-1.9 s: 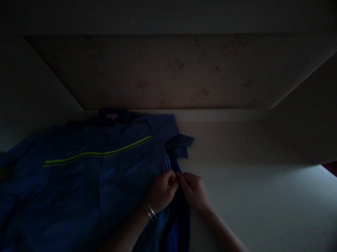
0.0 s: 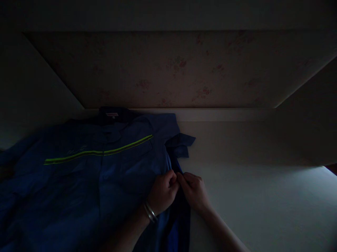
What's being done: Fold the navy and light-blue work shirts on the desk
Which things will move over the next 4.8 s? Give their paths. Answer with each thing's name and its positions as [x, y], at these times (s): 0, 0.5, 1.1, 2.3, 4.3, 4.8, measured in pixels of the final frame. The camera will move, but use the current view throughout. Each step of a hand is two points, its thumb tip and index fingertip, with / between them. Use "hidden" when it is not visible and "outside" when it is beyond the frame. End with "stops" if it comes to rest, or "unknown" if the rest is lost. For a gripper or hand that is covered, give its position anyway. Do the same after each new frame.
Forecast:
light-blue work shirt: [98, 195] [99, 194] [99, 193] [101, 187] [76, 222] outside
left hand: [178, 181]/[174, 185] [177, 181]/[174, 186] [178, 181]/[174, 186] [178, 181]/[175, 187] [155, 226]/[159, 213] outside
right hand: [178, 174]/[184, 188] [177, 174]/[184, 189] [177, 175]/[183, 189] [177, 175]/[182, 189] [163, 153]/[153, 161] unknown

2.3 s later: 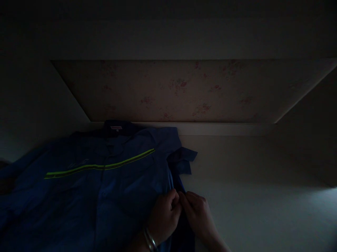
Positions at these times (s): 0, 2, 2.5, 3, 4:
light-blue work shirt: [98, 206] [69, 249] outside outside outside
left hand: [180, 201]/[177, 208] outside/[160, 240] outside outside outside
right hand: [179, 194]/[185, 211] [165, 169]/[154, 178] unknown

